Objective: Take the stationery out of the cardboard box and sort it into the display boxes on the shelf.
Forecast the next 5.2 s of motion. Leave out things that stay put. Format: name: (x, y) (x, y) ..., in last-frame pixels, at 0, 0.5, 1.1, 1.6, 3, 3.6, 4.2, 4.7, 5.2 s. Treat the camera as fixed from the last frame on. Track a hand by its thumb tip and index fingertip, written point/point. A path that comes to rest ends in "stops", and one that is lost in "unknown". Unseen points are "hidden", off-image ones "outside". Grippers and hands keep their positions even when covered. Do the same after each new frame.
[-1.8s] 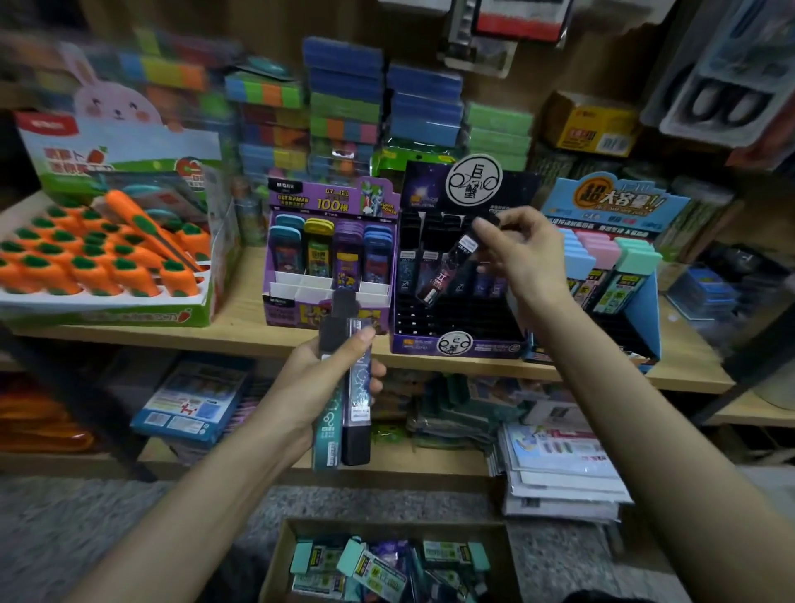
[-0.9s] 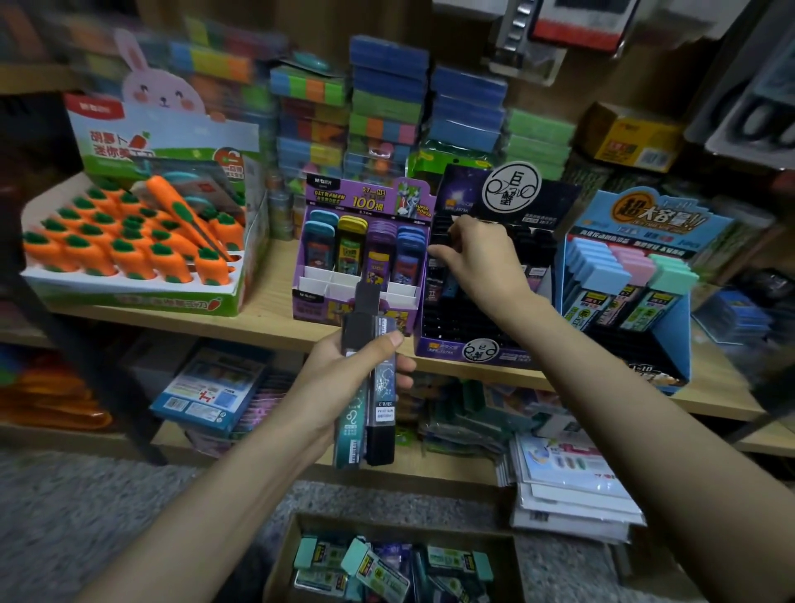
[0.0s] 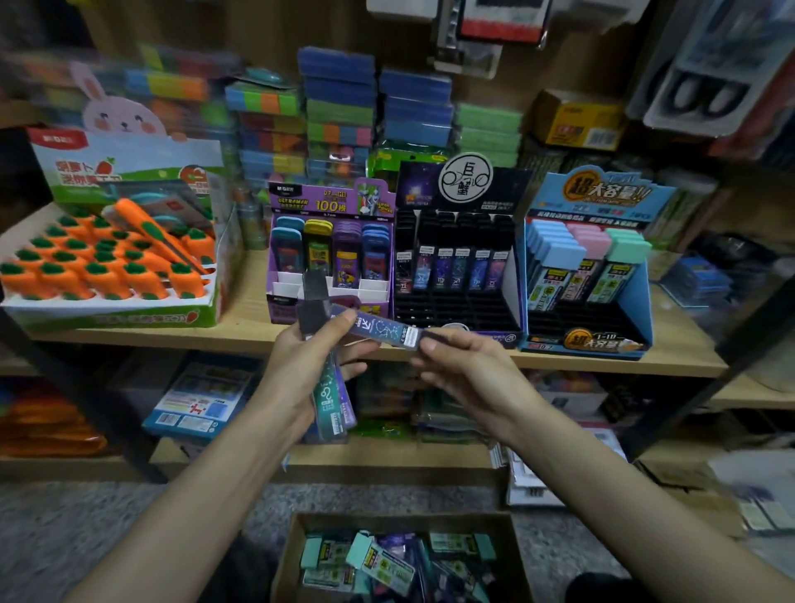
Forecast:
blue pencil lead case: (390, 332) (444, 259) (423, 265) stops
teal pencil lead case: (316, 287) (323, 288) (334, 288) (390, 316) (462, 256) (445, 270) stops
teal green pencil lead case: (325, 382) (321, 382) (333, 379) (361, 385) (350, 346) (356, 346) (391, 346) (476, 257) (463, 271)
purple pencil lead case: hidden hidden hidden hidden (331, 370) (339, 371) (370, 363) (339, 352) (347, 365)
left hand: (353, 311)/(354, 311) (359, 311)/(345, 329) (365, 331)/(362, 331) (394, 337)/(405, 332) (367, 303)/(370, 307) (373, 305)/(376, 309) (401, 301)/(405, 302) (354, 293)/(373, 306) (357, 304)/(359, 321)
right hand: (420, 346)/(413, 336) (460, 235)/(467, 221) (431, 241)/(432, 223) (390, 310)/(391, 334) (454, 231)/(467, 219) (448, 255)/(454, 229) (409, 295)/(409, 309) (489, 232)/(490, 220) (471, 245)/(472, 237)

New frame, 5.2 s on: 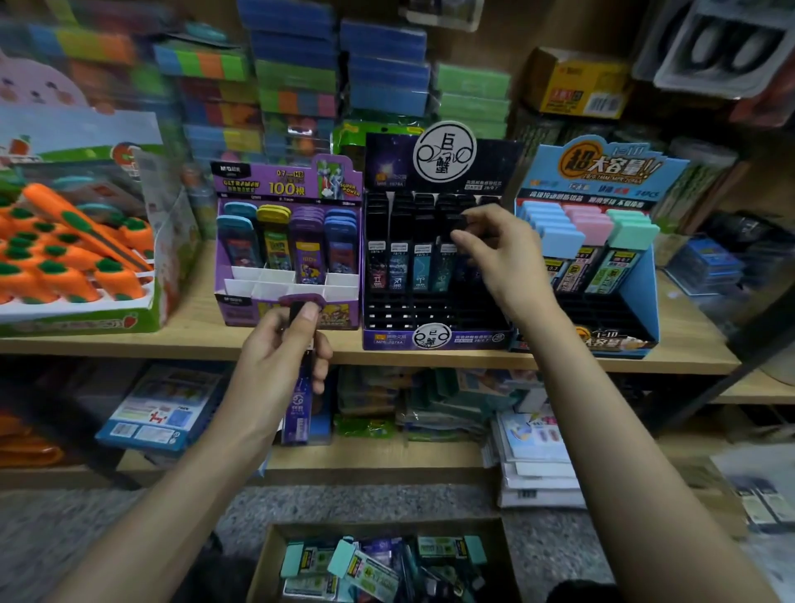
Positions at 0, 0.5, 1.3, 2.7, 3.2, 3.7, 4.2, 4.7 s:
purple pencil lead case: (301, 379) (332, 365) (492, 237) (493, 248) hidden hidden hidden hidden
left hand: (311, 307)/(318, 325) (336, 298)/(347, 306) (423, 249)/(425, 191) (419, 255)/(429, 200) (340, 385)/(348, 362) outside outside outside
right hand: (452, 232)/(454, 222) (463, 237)/(459, 258) (506, 217)/(513, 213) (507, 239)/(495, 192) (505, 296)/(486, 262) outside outside outside

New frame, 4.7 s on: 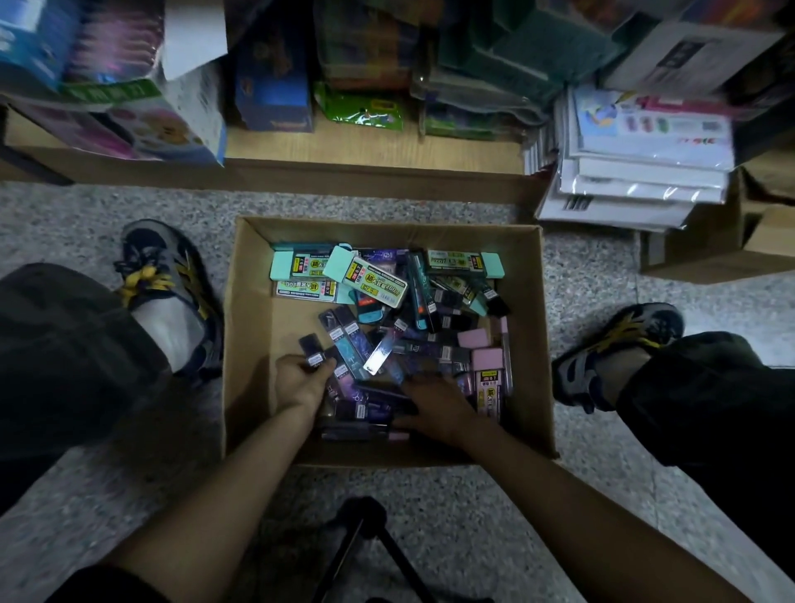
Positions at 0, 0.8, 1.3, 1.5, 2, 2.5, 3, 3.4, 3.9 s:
wide blue lead case with cartoon label: hidden (424, 292) (451, 250) (456, 232) hidden hidden hidden hidden hidden
blue-violet pencil lead case: hidden (416, 361) (419, 355) (419, 353) (451, 11) hidden hidden hidden hidden
purple pencil lead case: hidden (403, 291) (414, 256) (407, 231) hidden hidden hidden hidden hidden
wide yellow lead case: hidden (400, 368) (397, 337) (393, 335) outside hidden hidden hidden hidden
dark red pencil lead case: hidden (342, 308) (367, 314) (348, 305) hidden hidden hidden hidden hidden
left hand: (336, 359)/(320, 366) (366, 284)/(366, 284) (434, 318)/(419, 291) (435, 329)/(413, 269) unknown
right hand: (393, 419)/(394, 371) (401, 316)/(394, 320) (417, 271)/(398, 278) (416, 265)/(391, 262) outside unknown

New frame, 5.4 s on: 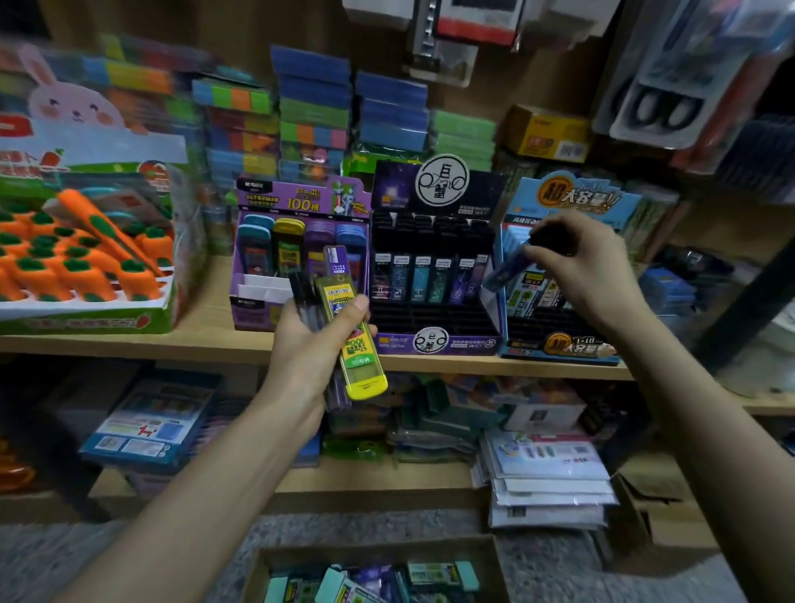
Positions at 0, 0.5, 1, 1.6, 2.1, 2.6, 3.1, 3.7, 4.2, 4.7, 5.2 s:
blue-violet pencil lead case: (519, 262) (485, 274) (478, 275) hidden hidden hidden hidden hidden hidden hidden hidden
purple pencil lead case: (338, 271) (326, 257) (327, 263) (388, 306) (345, 326) (375, 325) (388, 265) (383, 281) (377, 276) stops
wide yellow lead case: (352, 338) (335, 332) (337, 338) (361, 377) (273, 331) (300, 341) (289, 334) (305, 332) (288, 322) (271, 303) (306, 208)
pink-purple pencil lead case: hidden hidden hidden hidden hidden (312, 409) (304, 401) (317, 400) (313, 390) (259, 370) (234, 365)
dark red pencil lead case: (314, 329) (297, 313) (298, 317) (327, 346) (228, 310) (261, 316) (252, 312) (268, 309) (253, 307) (205, 316) (185, 310)
left hand: (363, 300)/(346, 291) (349, 296)/(332, 281) (351, 302)/(331, 282) (387, 344)/(381, 321) (288, 286)/(279, 276) (315, 294)/(319, 283) (297, 290)/(302, 282) (313, 286)/(321, 289) (293, 272)/(306, 283) (249, 279)/(261, 285) (214, 286)/(225, 292)
right hand: (522, 243)/(531, 231) (487, 266)/(481, 251) (494, 249)/(487, 221) (385, 271)/(390, 288) (377, 347)/(359, 323) (360, 306)/(355, 302) (396, 250)/(399, 239) (389, 264)/(390, 264) (296, 335)/(317, 365) (307, 329)/(305, 333) (324, 187)/(326, 187)

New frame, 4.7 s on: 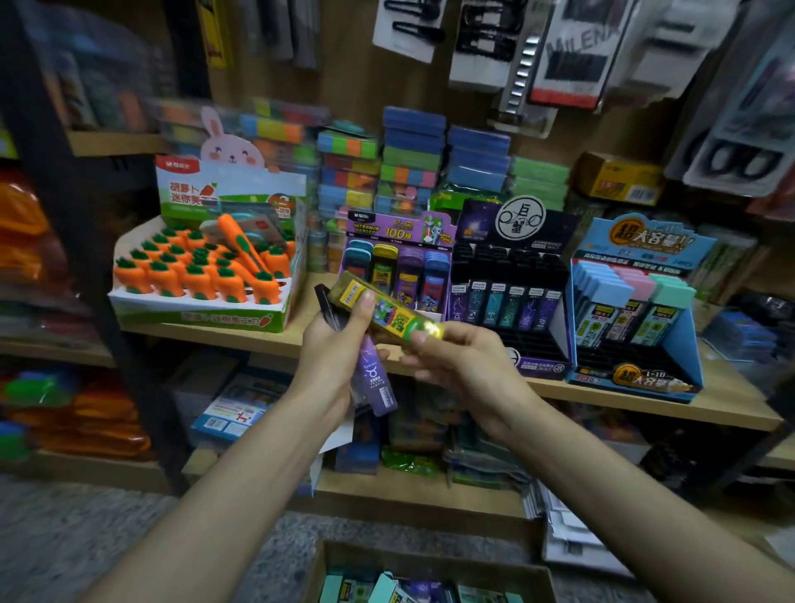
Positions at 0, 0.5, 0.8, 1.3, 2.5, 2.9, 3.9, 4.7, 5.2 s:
wide yellow lead case: (386, 312) (414, 239) (395, 251) (385, 272) stops
pink-purple pencil lead case: (369, 367) (353, 365) (355, 363) (358, 364) (370, 369) (380, 370) (446, 384) (493, 287) (476, 305)
dark red pencil lead case: (333, 318) (321, 316) (323, 316) (328, 316) (345, 321) (355, 322) (399, 363) (396, 345) (403, 349)
left hand: (370, 292)/(374, 298) (337, 296)/(344, 301) (337, 294)/(344, 298) (343, 295)/(350, 299) (368, 300)/(373, 304) (380, 305)/(385, 309) (443, 335)/(449, 336) (396, 301)/(414, 320) (418, 312)/(417, 311)
right hand: (411, 336)/(408, 340) (425, 221)/(424, 222) (402, 224)/(404, 218) (389, 255)/(395, 240) (457, 284)/(478, 292) (460, 299)/(487, 317) (454, 353)/(450, 344) (507, 269)/(513, 255) (487, 289)/(489, 279)

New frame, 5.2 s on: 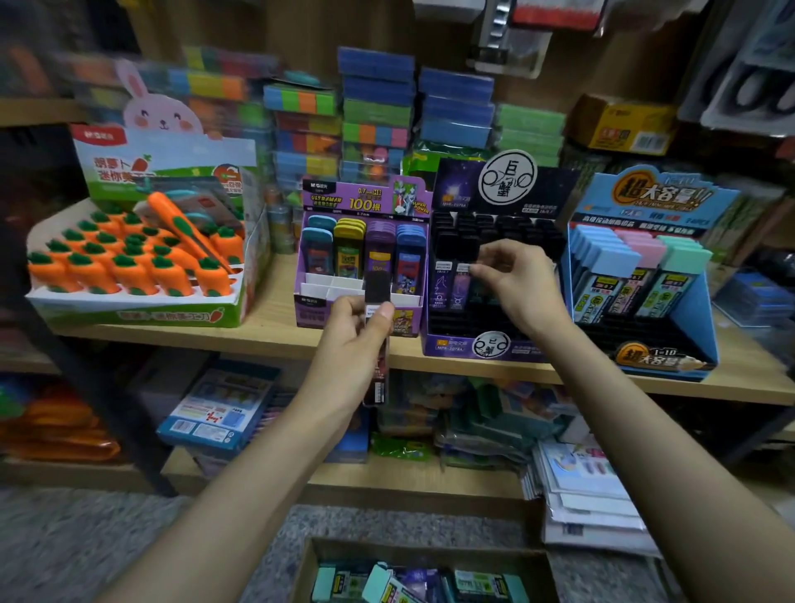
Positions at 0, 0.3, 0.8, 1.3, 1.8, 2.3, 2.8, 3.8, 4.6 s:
dark red pencil lead case: (376, 338) (403, 346) (483, 296) (507, 270) (487, 280) (480, 284) (480, 281) hidden hidden
mint-capped lead case with green label: (393, 587) (393, 587) (393, 587) (393, 587) (393, 587) (393, 587) (393, 587) outside outside
mint-capped lead case with green label: (488, 586) (488, 586) (488, 586) (488, 586) (488, 586) (488, 586) (488, 586) outside outside
left hand: (385, 298)/(385, 296) (424, 312)/(420, 304) (498, 316)/(476, 292) (455, 268)/(471, 227) (447, 266)/(463, 227) (431, 290)/(447, 261) (380, 602)/(383, 589) (398, 596)/outside outside
right hand: (470, 264)/(473, 252) (467, 255)/(476, 273) (512, 264)/(515, 261) (523, 239)/(524, 228) (493, 249)/(508, 240) (496, 264)/(515, 271) outside outside outside

